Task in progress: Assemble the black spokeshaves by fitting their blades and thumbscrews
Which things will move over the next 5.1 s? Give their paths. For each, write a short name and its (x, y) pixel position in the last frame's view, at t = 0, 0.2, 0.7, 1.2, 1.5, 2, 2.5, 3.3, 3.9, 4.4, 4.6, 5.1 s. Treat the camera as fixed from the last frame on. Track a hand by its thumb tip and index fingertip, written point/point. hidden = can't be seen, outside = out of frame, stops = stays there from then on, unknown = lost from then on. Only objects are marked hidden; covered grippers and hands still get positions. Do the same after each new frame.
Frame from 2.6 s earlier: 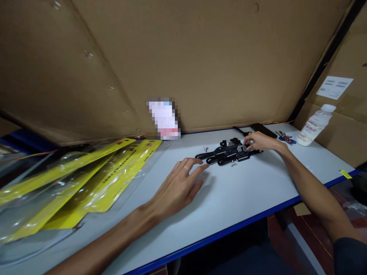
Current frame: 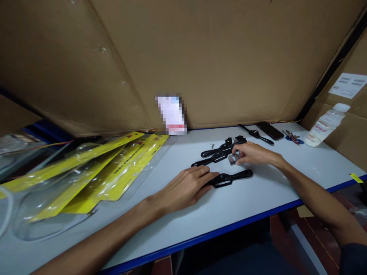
slotted steel blade: (233, 158) (234, 159) (229, 158) (222, 175) stops
left hand: (211, 184)/(219, 177) (209, 187)/(218, 181) (208, 185)/(212, 183) stops
right hand: (237, 163)/(234, 157) (238, 163)/(237, 156) (231, 157)/(230, 158) (222, 168)/(223, 171) (222, 172)/(221, 175) (222, 171)/(221, 175) (259, 154)/(255, 152) (224, 168)/(225, 169) (220, 168)/(222, 171) (246, 143)/(245, 145) (245, 134)/(244, 133) (240, 135)/(240, 135)

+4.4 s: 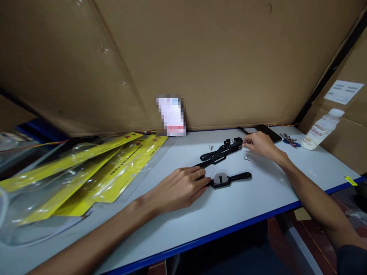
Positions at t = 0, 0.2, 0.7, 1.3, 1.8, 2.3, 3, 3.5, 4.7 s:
silver thumbscrew: (247, 158) (247, 158) (247, 158) (247, 158) (247, 158) (243, 159) (231, 163) (231, 153) (227, 165)
black cap iron: (238, 141) (238, 141) (240, 141) (220, 177) stops
right hand: (245, 146)/(244, 147) (244, 137)/(243, 136) (239, 137)/(239, 138) (221, 171)/(216, 175) (243, 138)/(244, 142) (248, 159)/(246, 161) (234, 164)/(234, 167) (234, 152)/(235, 157) (224, 161)/(227, 166)

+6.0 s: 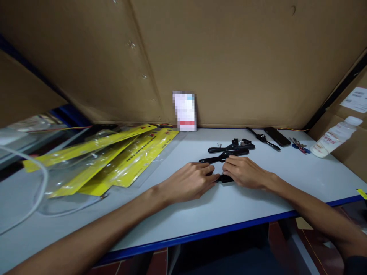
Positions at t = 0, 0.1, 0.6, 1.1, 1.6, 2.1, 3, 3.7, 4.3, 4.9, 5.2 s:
black spokeshave body: (227, 179) (227, 179) (227, 180) (227, 180) (230, 180) (196, 186) (189, 160) stops
black spokeshave body: (225, 157) (225, 157) (225, 157) (225, 157) (225, 157) (225, 157) (226, 176) (220, 177) (225, 182) stops
silver thumbscrew: hidden hidden hidden (227, 172) (227, 175) (195, 179) (188, 155) (189, 156) stops
black cap iron: hidden hidden hidden hidden (229, 176) (196, 182) (189, 158) stops
black cap iron: (247, 141) (247, 141) (247, 141) (247, 141) (247, 141) (247, 141) (247, 141) (247, 141) (247, 141) (249, 141) (244, 153)
left hand: (215, 180)/(217, 178) (216, 181)/(218, 177) (220, 182)/(223, 176) (219, 182)/(221, 177) (217, 183)/(222, 175) (168, 190)/(170, 189) (175, 164)/(169, 163) (208, 173)/(206, 172) (215, 185)/(215, 183) (214, 186)/(217, 182) (211, 183)/(211, 182)
right hand: (224, 171)/(226, 175) (224, 172)/(227, 176) (226, 172)/(227, 175) (229, 171)/(225, 174) (239, 149)/(237, 151) (244, 153)/(237, 152) (245, 173)/(240, 175) (249, 150)/(246, 154) (252, 141)/(248, 137) (247, 138)/(249, 140) (242, 154)/(241, 149)

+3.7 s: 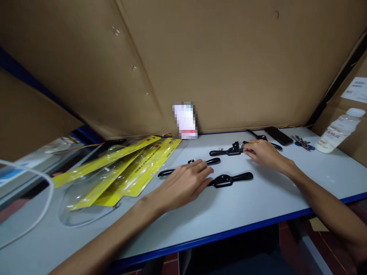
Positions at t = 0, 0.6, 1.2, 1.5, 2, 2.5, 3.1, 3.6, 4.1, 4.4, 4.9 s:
black spokeshave body: (223, 181) (229, 185) (229, 186) (229, 185) (228, 180) stops
black cap iron: (247, 144) (247, 144) (250, 142) (243, 155) (231, 176) stops
left hand: (210, 178)/(209, 177) (218, 189)/(218, 187) (217, 190)/(220, 186) (214, 187)/(214, 186) (214, 185)/(215, 184) stops
right hand: (250, 152)/(247, 156) (253, 142)/(249, 138) (247, 140)/(250, 142) (242, 157)/(241, 151) (234, 172)/(234, 172) (230, 175)/(231, 176) (252, 141)/(250, 141) (244, 154)/(248, 150) (248, 153)/(245, 147) (251, 151)/(248, 149) (241, 149)/(241, 146)

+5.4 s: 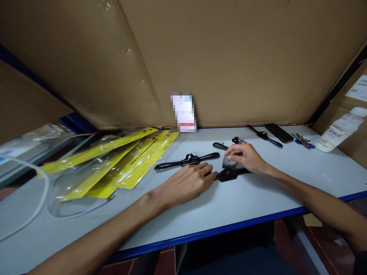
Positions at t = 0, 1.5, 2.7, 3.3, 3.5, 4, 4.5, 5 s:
slotted steel blade: (229, 161) (225, 169) hidden hidden hidden hidden hidden hidden
silver thumbscrew: hidden hidden hidden (256, 138) (245, 144) (225, 169) (225, 164) (226, 161)
left hand: (211, 177)/(212, 179) (209, 176)/(211, 178) (214, 181)/(221, 172) (214, 180)/(225, 172) (214, 181)/(225, 171) (214, 181)/(225, 172) (213, 178)/(211, 181) (211, 177)/(212, 181)
right hand: (228, 158)/(226, 158) (225, 169)/(222, 168) (252, 142)/(249, 144) (257, 140)/(253, 140) (248, 141)/(247, 142) (226, 166)/(226, 171) (225, 166)/(227, 175) (225, 164)/(222, 167)

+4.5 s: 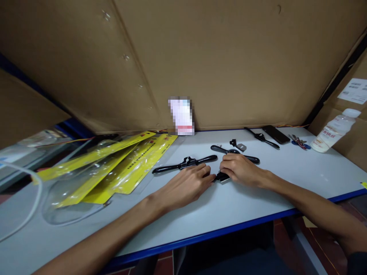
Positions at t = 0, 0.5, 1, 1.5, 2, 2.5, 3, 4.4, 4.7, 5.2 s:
silver thumbscrew: (223, 167) (224, 163) (226, 175) hidden hidden hidden hidden (226, 175) (221, 175) (221, 174)
right hand: (222, 168)/(225, 177) (223, 166)/(220, 169) (227, 177)/(225, 175) (221, 173)/(229, 165) (226, 172)/(228, 174) (224, 170)/(227, 176) (224, 170)/(216, 169) (236, 151)/(239, 154) (240, 155)/(242, 157) (238, 175)/(238, 177)

